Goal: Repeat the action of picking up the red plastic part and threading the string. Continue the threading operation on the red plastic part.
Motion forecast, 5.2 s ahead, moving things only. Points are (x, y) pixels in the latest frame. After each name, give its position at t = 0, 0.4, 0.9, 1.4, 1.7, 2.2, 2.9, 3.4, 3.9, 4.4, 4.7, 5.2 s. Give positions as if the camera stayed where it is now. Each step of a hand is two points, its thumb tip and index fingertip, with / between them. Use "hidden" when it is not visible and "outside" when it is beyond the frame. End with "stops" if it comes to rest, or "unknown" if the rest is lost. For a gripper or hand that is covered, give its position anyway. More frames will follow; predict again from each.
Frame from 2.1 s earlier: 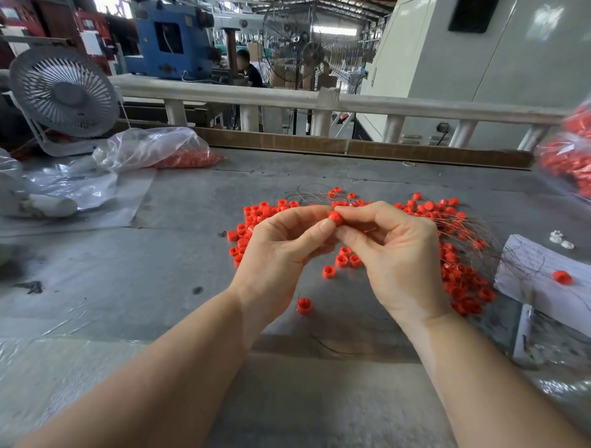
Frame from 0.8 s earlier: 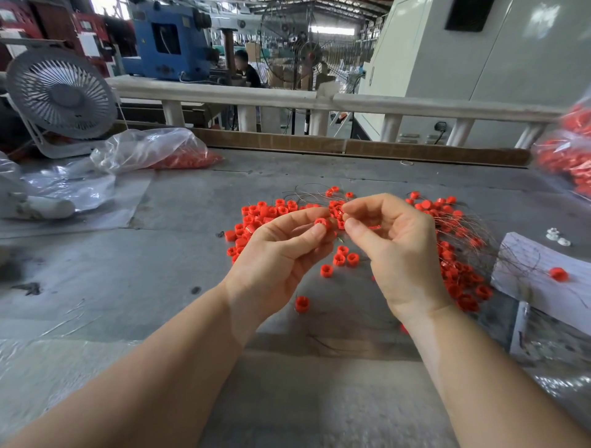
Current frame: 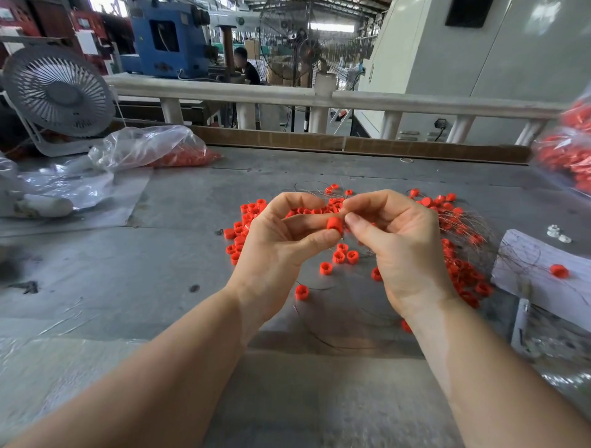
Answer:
red plastic cap: (334, 225) (326, 221) (335, 215) (339, 222) (340, 223) (334, 223) (325, 222) (315, 224) (280, 209) hidden hidden hidden
thin twisted wire string: (312, 282) (308, 264) (309, 273) (295, 268) (268, 263) (330, 324) (300, 285) (330, 228) (324, 215) (413, 213) hidden hidden
left hand: (336, 234)/(326, 210) (321, 213)/(337, 229) (329, 223)/(339, 211) (333, 228)/(338, 224) (334, 228)/(338, 228) (328, 229)/(330, 221) (332, 232)/(335, 213) (323, 227)/(330, 225) (290, 206)/(295, 208) (305, 221)/(308, 209) (297, 217)/(301, 206) (279, 229)/(283, 218)
right hand: (340, 213)/(343, 210) (326, 228)/(322, 209) (326, 219)/(331, 207) (324, 229)/(335, 223) (325, 227)/(339, 225) (319, 231)/(328, 212) (329, 224)/(330, 220) (330, 226)/(327, 222) (356, 210)/(357, 221) (436, 189)/(432, 193) (470, 198)/(463, 198) (421, 219)/(415, 218)

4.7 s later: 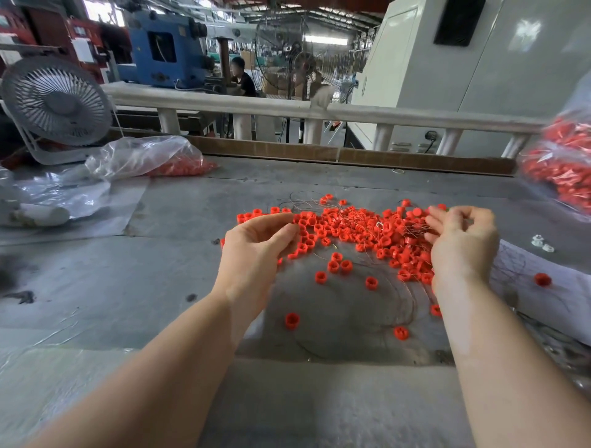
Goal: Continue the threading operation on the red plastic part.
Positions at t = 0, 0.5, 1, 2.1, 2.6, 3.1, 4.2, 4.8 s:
thin twisted wire string: hidden hidden hidden hidden (340, 243) (323, 235) (320, 225) (317, 226)
left hand: (292, 227)/(296, 217) (275, 239)/(278, 228) (287, 247)/(290, 236) (295, 250)/(300, 243) (296, 249)/(303, 235) (309, 232)/(319, 232) (282, 214)/(288, 218) (296, 226)/(297, 223)
right hand: (458, 209)/(451, 209) (412, 230)/(407, 228) (368, 239)/(355, 234) (359, 247)/(343, 251) (346, 242)/(345, 245) (335, 243)/(330, 239) (364, 232)/(359, 235) (349, 231)/(337, 221)

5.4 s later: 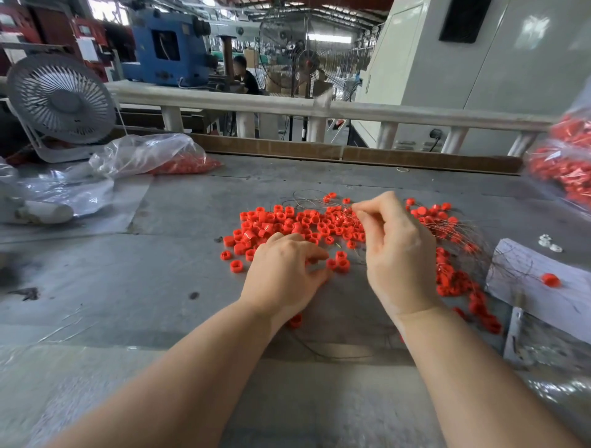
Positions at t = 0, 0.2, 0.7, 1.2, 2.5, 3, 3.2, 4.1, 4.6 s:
red plastic cap: (317, 256) (315, 249) (309, 229) (320, 228) stops
thin twisted wire string: (349, 207) (352, 210) (335, 222) (334, 226) (331, 232) stops
left hand: (332, 259)/(330, 245) (334, 262)/(333, 253) (314, 236)/(319, 218) (326, 240)/(324, 225) (326, 246)/(327, 223) (323, 244)/(325, 221) (321, 242)/(326, 221) (313, 233)/(328, 221) (316, 233)/(327, 220)
right hand: (362, 210)/(360, 214) (366, 210)/(363, 211) (344, 222)/(334, 221) (340, 226)/(332, 225) (335, 232)/(331, 236) (334, 235)/(328, 236) (335, 235)/(330, 236) stops

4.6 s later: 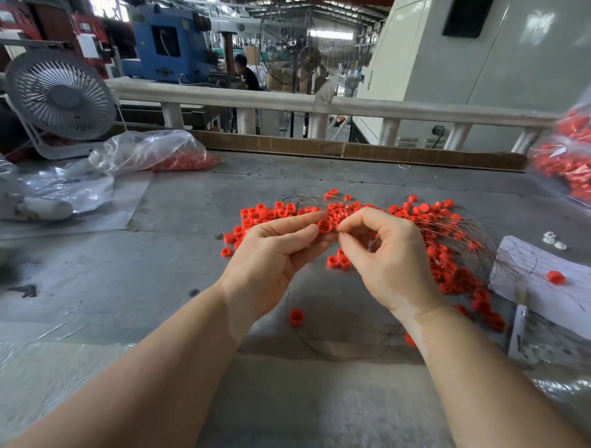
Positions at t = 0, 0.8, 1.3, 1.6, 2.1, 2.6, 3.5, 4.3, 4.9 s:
red plastic cap: (325, 226) (326, 224) (326, 226) (326, 228) (327, 228) (327, 228) (323, 220) (319, 217) (316, 216)
right hand: (338, 233)/(332, 237) (337, 230)/(335, 232) (339, 232)/(332, 235) (340, 233)/(333, 235) (339, 233)/(333, 236) (339, 232)/(334, 234) (337, 229)/(328, 224) (339, 228)/(331, 221) (331, 236)/(324, 231)

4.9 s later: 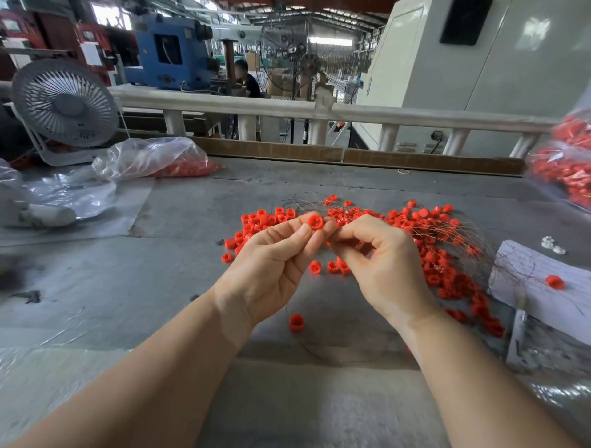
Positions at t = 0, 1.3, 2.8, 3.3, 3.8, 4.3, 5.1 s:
red plastic cap: (316, 223) (311, 227) (316, 228) (318, 230) (324, 234) stops
thin twisted wire string: (330, 238) (345, 251) (350, 247) (336, 235) (333, 237) stops
left hand: (310, 229)/(325, 216) (311, 229)/(324, 227) (314, 231)/(323, 225) (314, 233)/(323, 224) (319, 239)/(329, 228) stops
right hand: (331, 242)/(323, 237) (374, 249)/(342, 229) (371, 251)/(351, 239) (337, 231)/(335, 214) (331, 235)/(325, 219) (328, 236)/(325, 224) (329, 234)/(325, 233)

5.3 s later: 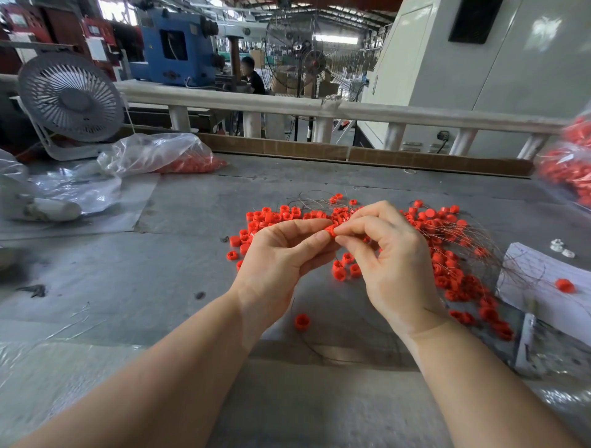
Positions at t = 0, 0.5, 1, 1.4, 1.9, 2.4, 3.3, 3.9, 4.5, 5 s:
thin twisted wire string: (335, 236) (338, 235) (337, 235) (336, 234) (334, 237) (337, 233) (336, 235) (370, 335) (372, 344) (376, 349)
right hand: (338, 232)/(334, 233) (338, 231)/(336, 232) (339, 232)/(335, 232) (339, 231)/(335, 232) (336, 234)/(329, 234) (339, 232)/(333, 231) (340, 233)/(328, 231) (352, 230)/(336, 230) (355, 235)/(341, 236) (353, 237)/(339, 238)

